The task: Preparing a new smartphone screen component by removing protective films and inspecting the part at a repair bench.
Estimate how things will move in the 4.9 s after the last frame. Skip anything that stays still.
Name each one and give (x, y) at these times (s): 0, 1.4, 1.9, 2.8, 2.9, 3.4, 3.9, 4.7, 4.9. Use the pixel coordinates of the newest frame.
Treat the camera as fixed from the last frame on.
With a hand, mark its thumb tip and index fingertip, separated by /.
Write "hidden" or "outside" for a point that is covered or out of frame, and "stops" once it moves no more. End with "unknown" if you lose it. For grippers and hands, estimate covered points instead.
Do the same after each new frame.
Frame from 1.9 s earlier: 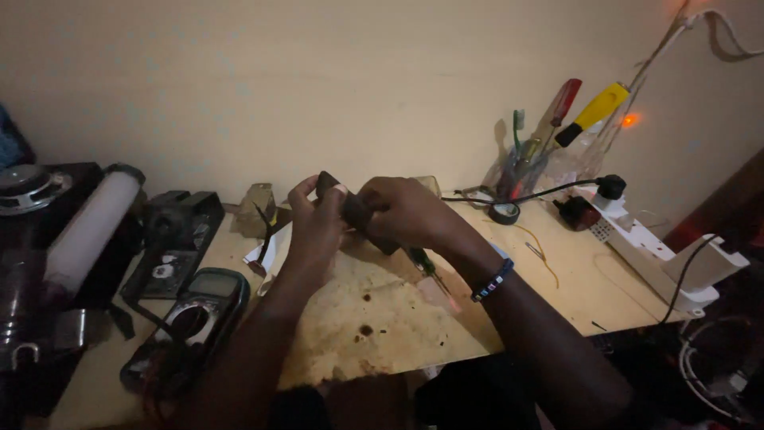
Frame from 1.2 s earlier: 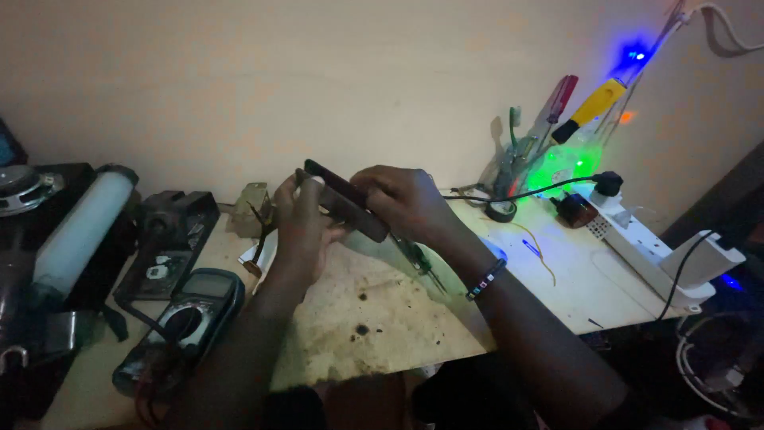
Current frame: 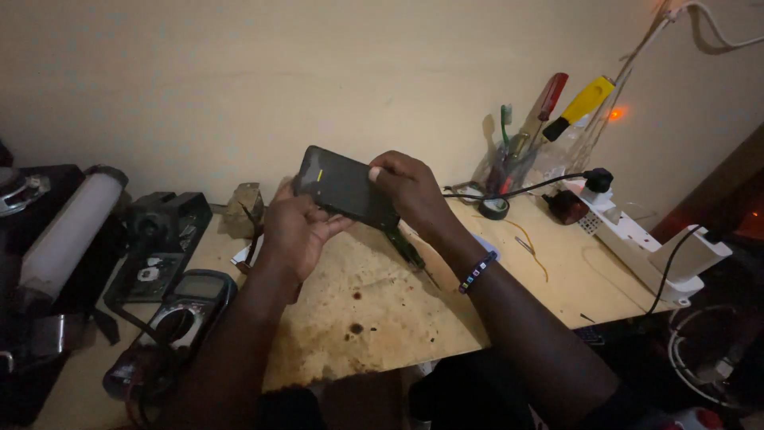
black smartphone with screen panel: (347, 188) (346, 181) (346, 178) (333, 176) (331, 174) (333, 174) (333, 175) (321, 173) (318, 170)
left hand: (320, 210)/(314, 173) (315, 185)/(310, 157) (313, 187)/(308, 159) (299, 182)/(292, 162) (299, 181)/(289, 160) (303, 176)/(292, 153) (301, 181)/(293, 162) (308, 172)/(297, 159) (309, 173)/(296, 161)
right hand: (373, 169)/(364, 172) (372, 165)/(367, 160) (372, 164)/(365, 155) (367, 165)/(359, 149) (374, 163)/(361, 144) (369, 171)/(365, 149) (382, 162)/(370, 151) (368, 175)/(364, 159) (357, 192)/(352, 176)

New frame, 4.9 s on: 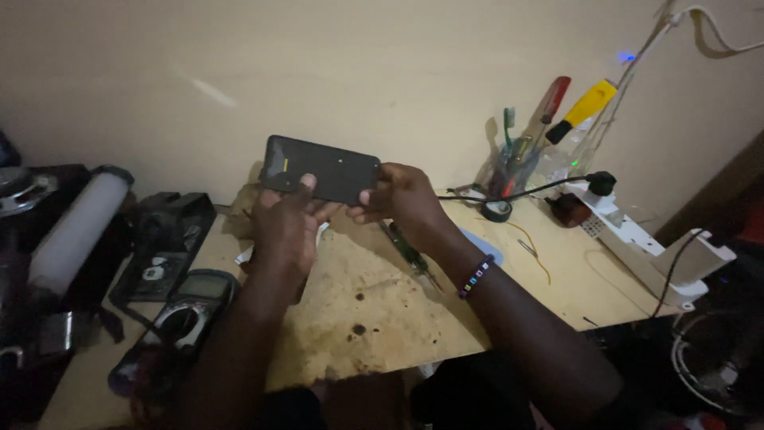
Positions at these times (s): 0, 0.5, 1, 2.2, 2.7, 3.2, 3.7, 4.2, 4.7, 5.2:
black smartphone with screen panel: (321, 171) (333, 181) (345, 189) (350, 194) (361, 199) (361, 197) (366, 205) (376, 175) (366, 177) (366, 179)
left hand: (313, 173)/(300, 161) (327, 183)/(314, 169) (316, 168)/(319, 155) (329, 192)/(327, 186) (339, 195)/(336, 180) (341, 189)/(342, 175) (349, 185)/(347, 171) (364, 195)/(358, 182) (338, 187)/(340, 173) (340, 188)/(342, 176)
right hand: (360, 193)/(356, 176) (357, 174)/(354, 164) (366, 175)/(366, 167) (358, 185)/(352, 174) (364, 171)/(361, 158) (360, 175)/(355, 166) (364, 174)/(361, 168) (414, 140)/(405, 132) (390, 170)/(387, 156) (388, 171)/(387, 160)

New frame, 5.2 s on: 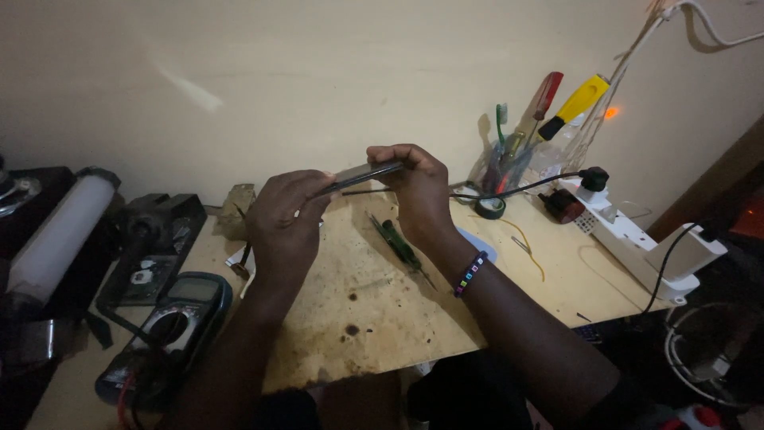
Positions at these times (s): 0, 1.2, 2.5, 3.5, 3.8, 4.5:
black smartphone with screen panel: (357, 178) (345, 188) (341, 189) (348, 188) (344, 180) (339, 159)
left hand: (330, 188)/(331, 176) (329, 191)/(328, 183) (319, 181)/(318, 177) (331, 183)/(321, 172) (304, 175)/(298, 165) (313, 178)/(297, 165)
right hand: (379, 170)/(378, 159) (356, 179)/(352, 173) (363, 167)/(359, 156) (367, 164)/(362, 157) (379, 157)/(377, 149) (381, 167)/(380, 144)

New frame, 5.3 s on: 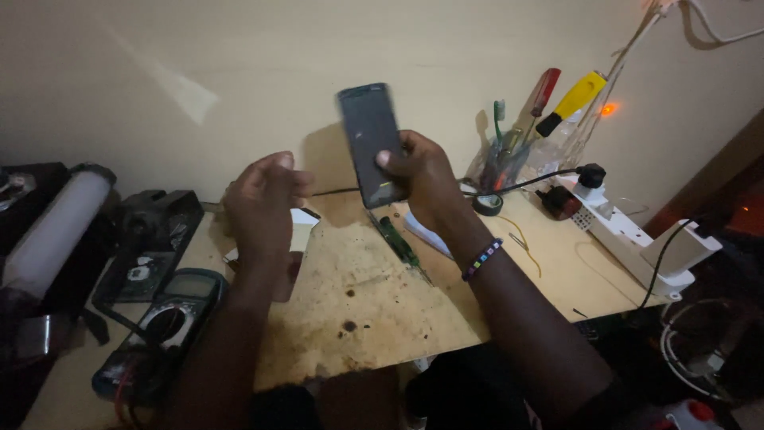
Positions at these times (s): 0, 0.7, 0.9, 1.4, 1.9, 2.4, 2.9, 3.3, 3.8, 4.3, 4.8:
black smartphone with screen panel: (372, 145) (385, 174) (387, 176) (365, 170) (367, 161) (354, 182) (353, 189) (357, 188) (352, 188) stops
small SIM card tray: hidden hidden hidden (299, 167) (328, 177) (304, 170) (324, 158) (323, 152) (317, 151) (313, 154) (314, 159)
left hand: (288, 158)/(293, 157) (296, 243)/(292, 240) (296, 242)/(294, 237) (298, 175)/(310, 151) (330, 180)/(332, 165) (298, 168)/(289, 151) (306, 154)/(305, 144) (313, 157)/(305, 143) (310, 157)/(300, 144) (307, 159)/(298, 149) (306, 160)/(297, 152)
right hand: (373, 154)/(373, 144) (383, 141)/(357, 174) (380, 149)/(358, 175) (355, 161)/(353, 156) (347, 169)/(362, 147) (334, 207)/(338, 164) (347, 177)/(332, 178) (347, 177)/(333, 173) (334, 177)/(333, 172) (328, 180)/(335, 172) (324, 184)/(338, 172)

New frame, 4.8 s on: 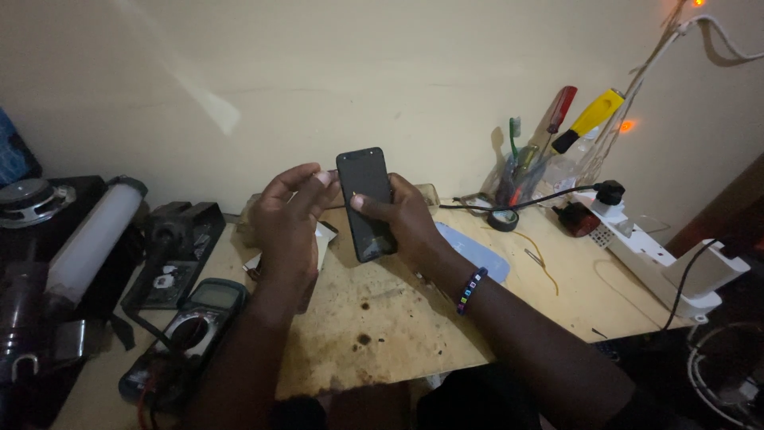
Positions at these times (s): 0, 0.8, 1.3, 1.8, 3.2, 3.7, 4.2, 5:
black smartphone with screen panel: (366, 204) (366, 211) (401, 167) (354, 207) (351, 215) (345, 206) (356, 188) (361, 219)
left hand: (326, 176)/(316, 168) (335, 182)/(340, 170) (366, 204)/(363, 200) (343, 192)/(342, 178) (335, 187)/(335, 185) (322, 179)/(319, 175) (320, 177)/(319, 167) (351, 192)/(350, 187)
right hand: (342, 200)/(356, 188) (341, 203)/(353, 191) (389, 155)/(396, 152) (357, 191)/(353, 184) (351, 203)/(352, 201) (355, 197)/(354, 190) (378, 179)/(370, 174) (358, 194)/(354, 196)

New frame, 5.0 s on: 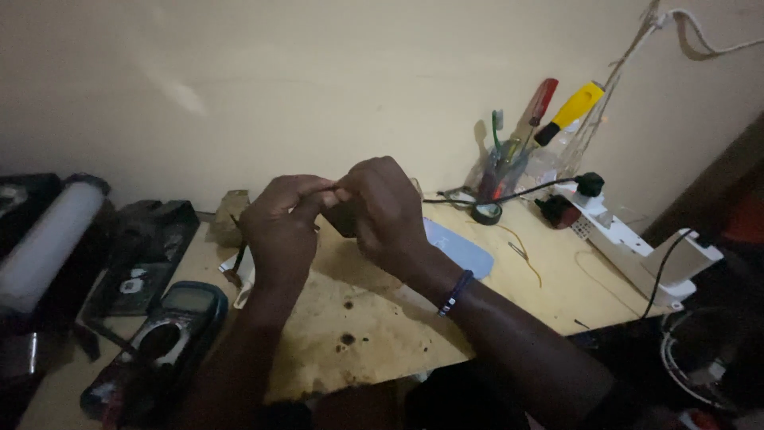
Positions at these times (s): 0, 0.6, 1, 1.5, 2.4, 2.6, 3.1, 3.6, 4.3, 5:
black smartphone with screen panel: (343, 215) (337, 207) (366, 184) (345, 204) (338, 193) (336, 193) (333, 187) (346, 172) (332, 207) (341, 253)
left hand: (332, 187)/(330, 182) (326, 175)/(325, 167) (341, 189)/(339, 180) (326, 185)/(333, 180) (324, 184)/(317, 183) (327, 187)/(318, 185) (309, 180)/(302, 172) (321, 175)/(310, 167) (300, 168)/(297, 161) (313, 200)/(316, 194)
right hand: (339, 189)/(335, 191) (348, 176)/(347, 162) (400, 143)/(387, 141) (351, 183)/(344, 174) (349, 187)/(348, 174) (345, 190)/(347, 176) (355, 180)/(353, 171) (372, 165)/(362, 156) (364, 168)/(348, 166) (362, 232)/(370, 221)

